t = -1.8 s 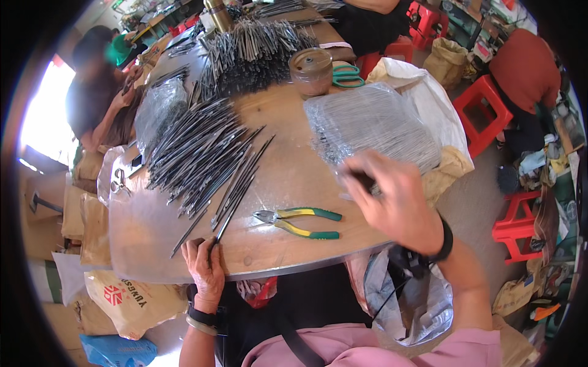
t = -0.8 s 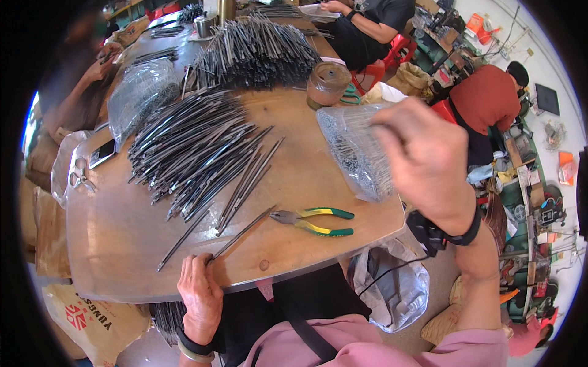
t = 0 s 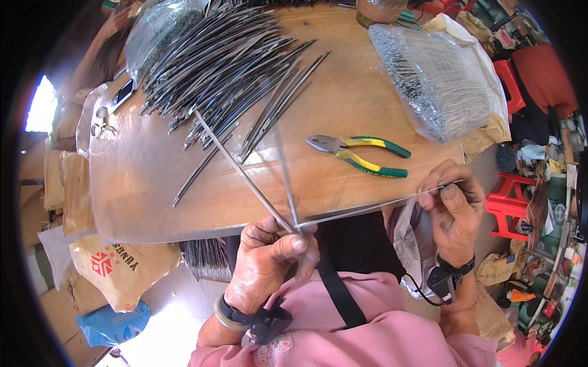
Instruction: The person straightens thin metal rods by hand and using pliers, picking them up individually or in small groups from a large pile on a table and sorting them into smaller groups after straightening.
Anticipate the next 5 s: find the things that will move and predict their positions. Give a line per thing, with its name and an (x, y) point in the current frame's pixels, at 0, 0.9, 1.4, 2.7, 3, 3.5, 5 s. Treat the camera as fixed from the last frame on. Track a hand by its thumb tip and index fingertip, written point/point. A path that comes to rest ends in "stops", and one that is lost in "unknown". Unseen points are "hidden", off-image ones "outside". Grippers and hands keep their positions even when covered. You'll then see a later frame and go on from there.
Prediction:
yellow and green pliers: (353, 151) (353, 151) (353, 151) (364, 231) (352, 235) (301, 229) (517, 135)
hinged metal rod: (268, 206) (294, 213) (300, 239) (316, 225) (311, 224) (265, 217) (168, 168)
thin metal wire: (367, 207) (327, 233) hidden hidden hidden hidden hidden
left hand: (306, 243)/(311, 224) (312, 263)/(318, 257) (310, 241)/(320, 239) (310, 235)/(307, 239) (305, 236)/(303, 235) (261, 225)/(259, 233) (232, 166)/(231, 168)
right hand: (448, 193)/(442, 182) (352, 218)/(351, 211) (334, 230)/(331, 222) (363, 266)/(366, 240) (356, 266)/(359, 242) (328, 256)/(326, 227) (504, 151)/(500, 143)

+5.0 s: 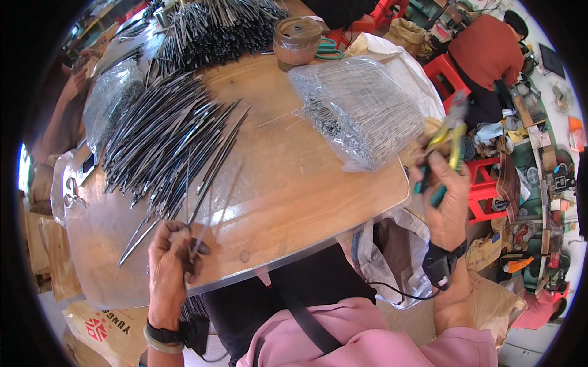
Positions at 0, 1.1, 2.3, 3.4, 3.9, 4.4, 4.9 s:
yellow and green pliers: (447, 138) (355, 195) (255, 266) (254, 278) (300, 179) (300, 218) (306, 78)
hinged metal rod: (138, 239) (138, 239) (138, 239) (138, 239) (138, 239) (145, 248) (132, 247)
hinged metal rod: (196, 211) (228, 275) (248, 262) (223, 273) (121, 228) (134, 244) (136, 245)
left hand: (186, 234)/(187, 236) (262, 295)/(258, 287) (274, 281)/(279, 282) (222, 288)/(223, 280) (135, 261)/(124, 244) (131, 275)/(125, 267) (128, 283)/(125, 274)
right hand: (436, 158)/(432, 151) (349, 240)/(347, 222) (301, 265)/(288, 260) (290, 300)/(281, 278) (319, 225)/(328, 221) (309, 242)/(312, 233) (308, 127)/(312, 124)

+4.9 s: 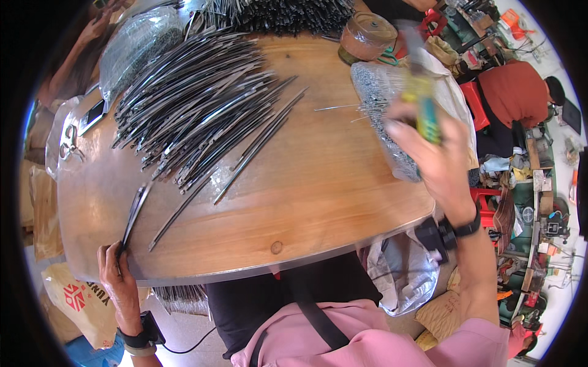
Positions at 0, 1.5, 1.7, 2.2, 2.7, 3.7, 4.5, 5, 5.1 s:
yellow and green pliers: (421, 87) (427, 183) (437, 198) (418, 200) (412, 200) (311, 242) (322, 270) (340, 274) (342, 275)
hinged metal rod: (132, 216) (118, 225) stops
hinged metal rod: (137, 213) (129, 223) stops
hinged metal rod: hidden (240, 238) (258, 266) (251, 271) (253, 274) (277, 261) (289, 274) (294, 277) (294, 277)
thin metal wire: hidden (348, 211) (351, 249) (352, 261) (332, 255) (306, 273) hidden hidden hidden
left hand: (120, 256)/(118, 245) (258, 291)/(265, 258) (290, 285)/(285, 273) (279, 281)/(276, 277) (283, 288)/(278, 277) (291, 294)/(292, 291) (299, 282)/(305, 282) (286, 284)/(287, 285) (286, 285)/(286, 288)
right hand: (393, 130)/(392, 127) (391, 207)/(395, 197) (410, 235)/(408, 221) (412, 233)/(405, 222) (393, 238)/(388, 229) (344, 259)/(336, 242) (344, 271)/(342, 262) (343, 305)/(337, 278) (341, 306)/(335, 280)

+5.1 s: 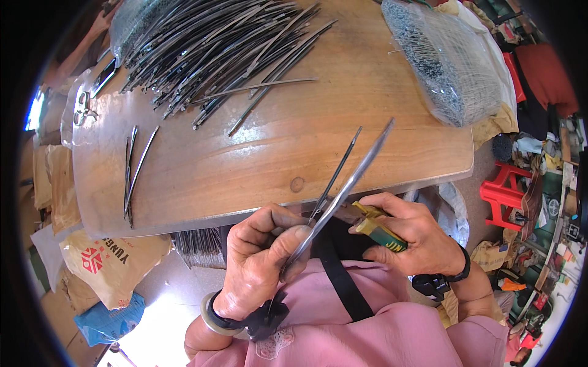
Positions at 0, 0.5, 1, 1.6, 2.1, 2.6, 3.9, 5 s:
yellow and green pliers: (369, 224) (344, 238) (320, 254) (342, 219) (336, 207) (336, 211) (380, 132) (353, 122)
hinged metal rod: (314, 220) (309, 225) (285, 234) (306, 203) (286, 187) (289, 186) (311, 208) (297, 225)
left hand: (303, 228)/(302, 232) (298, 230)/(295, 229) (222, 201)/(229, 174) (286, 222)/(283, 186) (285, 212)/(274, 167) (280, 217)/(281, 203) (309, 227)/(318, 225) (305, 223)/(311, 220)
right hand: (365, 262)/(361, 230) (353, 265)/(358, 241) (343, 280)/(343, 260) (345, 261)/(347, 241) (342, 244)/(334, 217) (343, 248)/(327, 216) (373, 172)/(354, 163) (329, 165)/(333, 160)

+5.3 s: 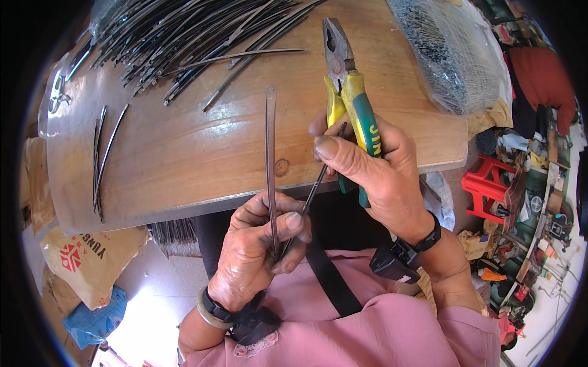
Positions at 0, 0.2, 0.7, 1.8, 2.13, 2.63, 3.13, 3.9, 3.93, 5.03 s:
yellow and green pliers: (347, 96) (358, 95) (351, 209) (303, 200) (322, 202) (391, 17) (494, 126) (500, 125) (503, 125) (319, 164)
hinged metal rod: (283, 213) (286, 200) (301, 194) (235, 147) (200, 138) (162, 146) (142, 150) stops
hinged metal rod: hidden hidden hidden (275, 33) (275, 33) (275, 33) (260, 64) (284, 170) (276, 176) (288, 186)
thin metal wire: hidden hidden hidden hidden hidden hidden (424, 112) (386, 195) (381, 193) (308, 203)
left hand: (294, 215)/(297, 210) (292, 212)/(293, 209) (298, 204)/(293, 198) (238, 133)/(246, 138) (209, 142)/(211, 149) (170, 170)/(155, 132) (177, 147)/(172, 150) (293, 237)/(297, 194) (298, 234)/(298, 200) (289, 235)/(291, 229)
right hand: (319, 144)/(321, 141) (336, 158)/(340, 144) (356, 247)/(355, 214) (305, 225)/(303, 202) (329, 233)/(330, 204) (430, 46)/(433, 35) (463, 141)/(467, 133) (476, 171)/(466, 154) (474, 171)/(465, 153) (369, 192)/(356, 165)

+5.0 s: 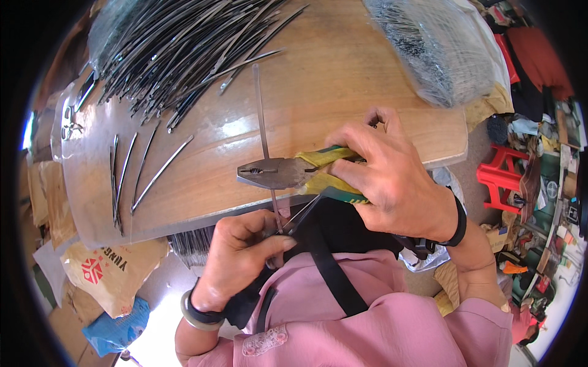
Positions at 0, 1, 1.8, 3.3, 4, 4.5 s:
yellow and green pliers: (308, 174) (360, 217) (336, 204) (482, 4) (554, 99) (490, 97)
hinged metal rod: (275, 197) (300, 213) (275, 189) (178, 140) (163, 153) (153, 163)
hinged metal rod: hidden hidden hidden (227, 74) (236, 64) (174, 119)
left hand: (287, 241)/(290, 235) (298, 228)/(296, 221) (278, 189)/(280, 189) (193, 157)/(192, 145) (201, 103)/(203, 78) (199, 188)/(207, 163)
right hand: (359, 196)/(342, 171) (369, 246)/(362, 217) (334, 242)/(331, 208) (443, 24)/(453, 10) (517, 111)/(517, 109) (468, 139)/(456, 127)

